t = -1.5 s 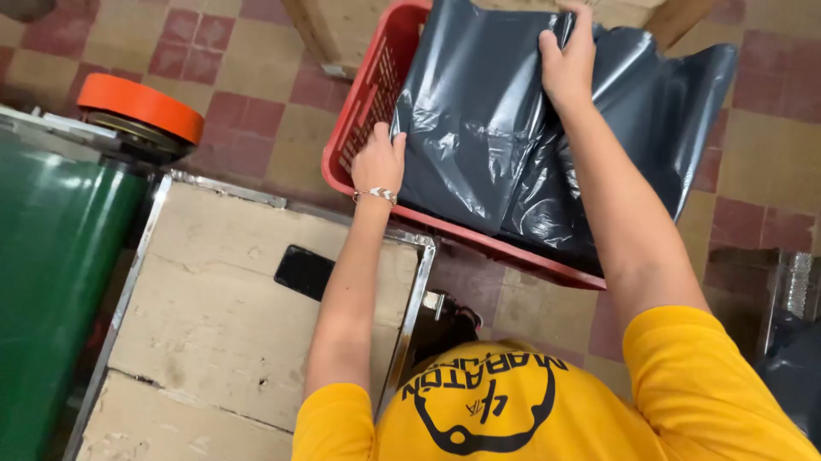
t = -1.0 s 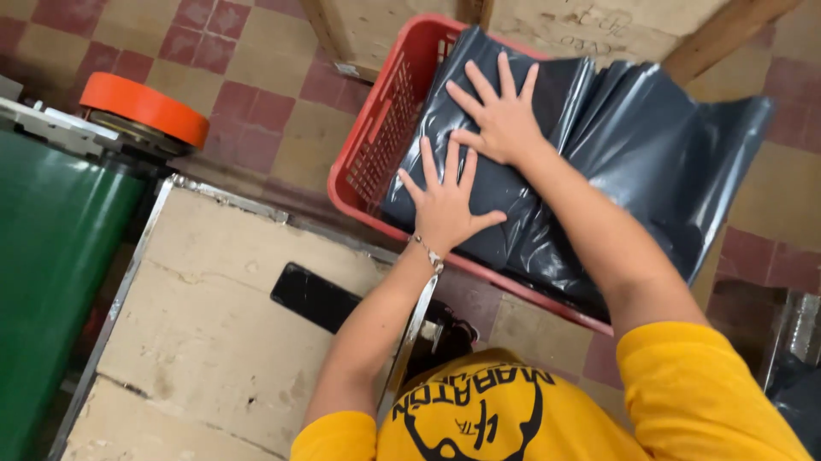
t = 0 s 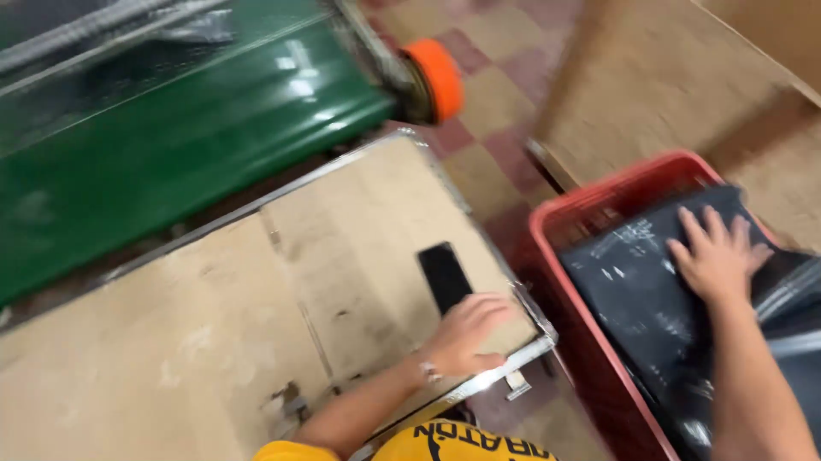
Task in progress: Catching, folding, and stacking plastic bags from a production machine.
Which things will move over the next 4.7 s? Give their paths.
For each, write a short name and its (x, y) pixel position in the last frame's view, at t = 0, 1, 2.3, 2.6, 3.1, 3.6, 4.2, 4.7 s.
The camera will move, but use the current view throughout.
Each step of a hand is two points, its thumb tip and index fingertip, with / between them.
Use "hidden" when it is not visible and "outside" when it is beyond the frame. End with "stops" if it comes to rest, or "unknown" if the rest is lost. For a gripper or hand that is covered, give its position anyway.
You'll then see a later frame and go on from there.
left hand: (508, 368)/(516, 312) (243, 377)/(231, 377) (244, 385)/(236, 386) (241, 385)/(234, 387) stops
right hand: (673, 243)/(682, 208) (327, 346)/(327, 318) stops

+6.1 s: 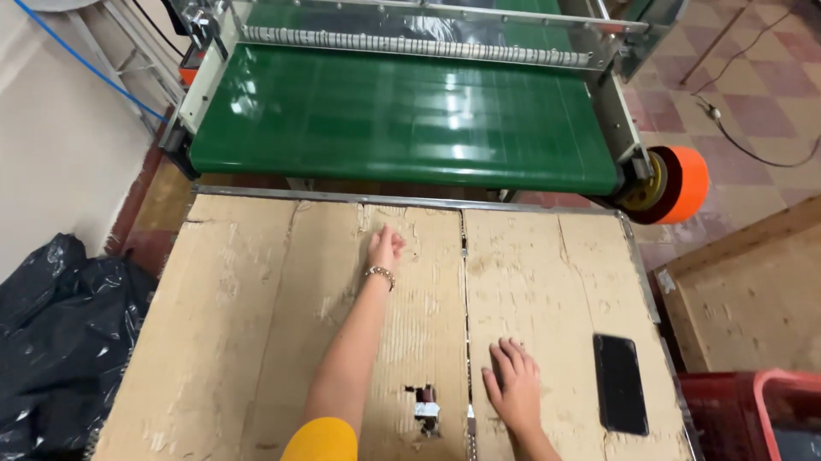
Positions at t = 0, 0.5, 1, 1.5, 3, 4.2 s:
black plastic bag: (400, 26) (400, 26) (389, 182) (374, 386) (385, 294) (389, 265)
left hand: (387, 223)/(392, 233) (361, 191)/(384, 192) (333, 275)/(336, 272) (209, 259)/(229, 251) (330, 370)/(300, 342) (416, 326)/(403, 292)
right hand: (484, 370)/(492, 345) (485, 369)/(492, 345) (512, 313)/(532, 281) outside (530, 339)/(543, 336) (444, 220)/(451, 239)

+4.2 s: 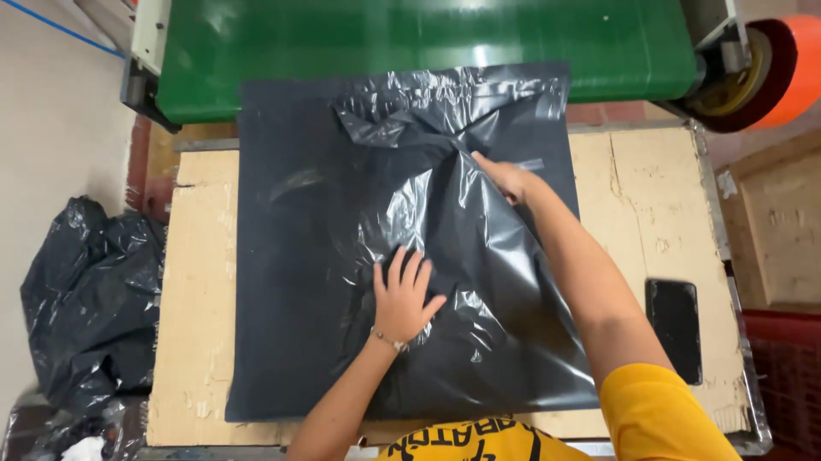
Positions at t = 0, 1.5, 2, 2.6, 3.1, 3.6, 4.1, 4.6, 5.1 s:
black plastic bag: (408, 243) (423, 246) (428, 249) (419, 227) (432, 244) (423, 239) (408, 260) (407, 284) (412, 298)
left hand: (445, 294)/(428, 259) (358, 187)/(353, 182) (276, 166)/(260, 159) (259, 255)/(278, 216) (289, 147)/(290, 146) (402, 272)/(386, 235) (444, 380)/(425, 335) (286, 413)/(246, 412) (262, 414)/(249, 421)
right hand: (471, 160)/(480, 179) (517, 191)/(514, 144) (547, 106)/(546, 92) (482, 352)/(458, 324) (536, 161)/(536, 157) (459, 323)/(453, 310) (480, 244)/(477, 211) (559, 383)/(562, 362) (620, 389)/(620, 380)

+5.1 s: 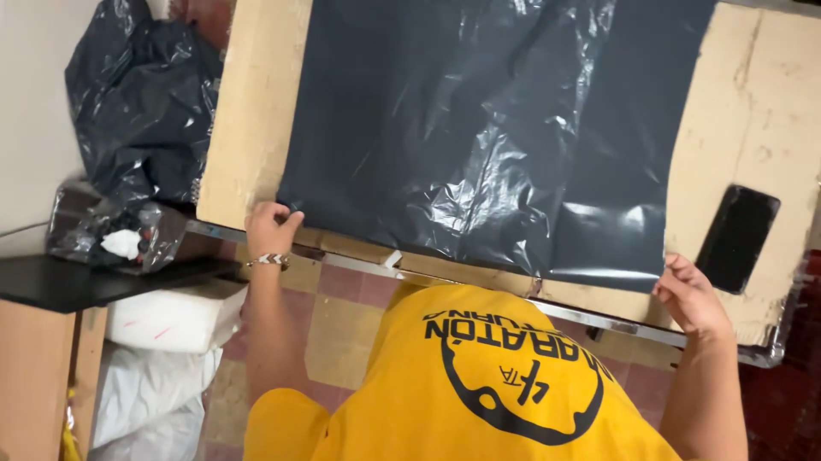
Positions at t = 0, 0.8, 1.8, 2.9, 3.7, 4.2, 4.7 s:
black plastic bag: (488, 115) (497, 88) (493, 107) (485, 143) (493, 152) (485, 173) (488, 170)
left hand: (301, 214)/(289, 217) (321, 201)/(305, 200) (513, 70)/(523, 32) (443, 24)/outside (308, 142)/(310, 133) (470, 217)/(470, 181) (461, 159)/(459, 113)
right hand: (657, 270)/(660, 262) (608, 276)/(626, 263) outside (562, 59)/(573, 15) (659, 214)/(671, 219) (456, 223)/(474, 173) (498, 167)/(534, 133)

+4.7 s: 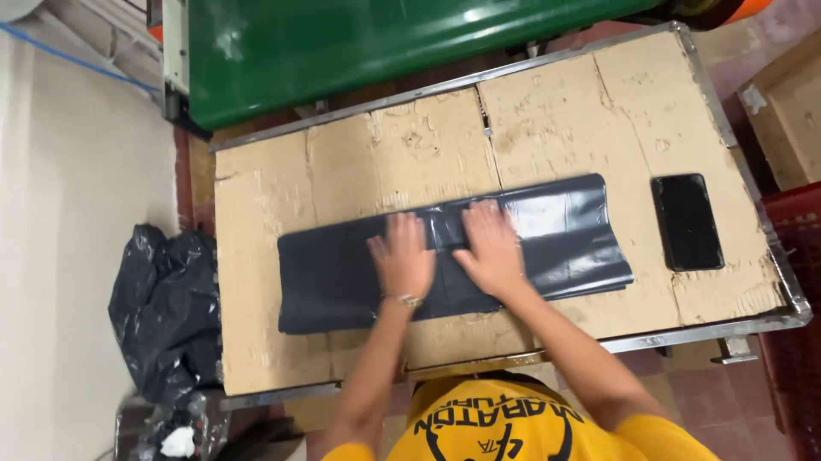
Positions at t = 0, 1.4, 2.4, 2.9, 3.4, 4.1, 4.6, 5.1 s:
black plastic bag: (452, 254) (511, 257) (725, 350) outside outside outside outside hidden
black plastic bag: hidden hidden hidden hidden hidden hidden outside (390, 20)
left hand: (427, 253)/(408, 221) (422, 234)/(427, 243) (691, 342)/(697, 327) outside outside outside (405, 128)/(413, 133) (374, 103)/(388, 105)
right hand: (457, 249)/(472, 211) (512, 310)/(496, 306) (745, 351)/(756, 335) outside outside outside unknown

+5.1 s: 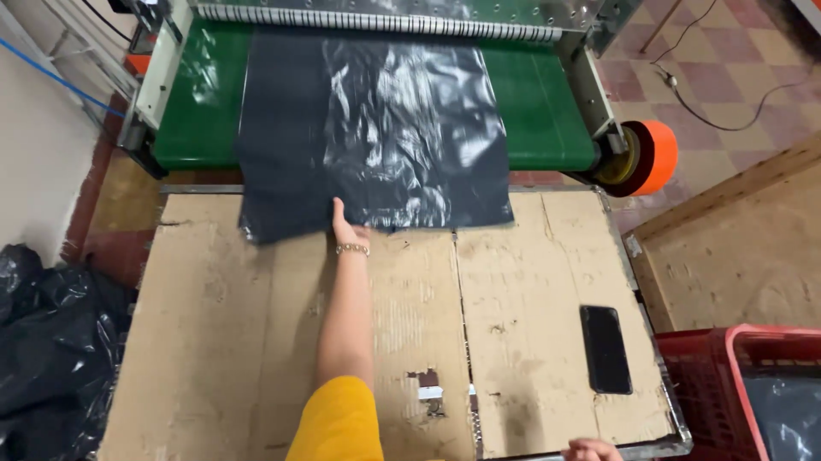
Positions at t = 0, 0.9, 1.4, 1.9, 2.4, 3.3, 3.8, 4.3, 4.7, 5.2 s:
black plastic bag: (372, 134) (407, 407) (387, 260) (384, 272) (370, 304) (380, 270) (387, 263) (392, 301) (392, 300) (403, 319)
left hand: (339, 197)/(351, 199) outside (228, 314)/(197, 302) (220, 379)/(212, 385) (373, 441)/(368, 395) (358, 261)/(351, 228) (323, 201)/(341, 206) (208, 230)/(233, 238) (305, 238)/(293, 210) (260, 241)/(259, 235)
right hand: (581, 442)/(570, 439) outside (530, 298)/(536, 302) (550, 346)/(556, 349) (397, 432)/(397, 395) (404, 249)/(412, 218) (489, 175)/(498, 169) (515, 264)/(508, 262) (470, 250)/(465, 231) (483, 236)/(495, 229)

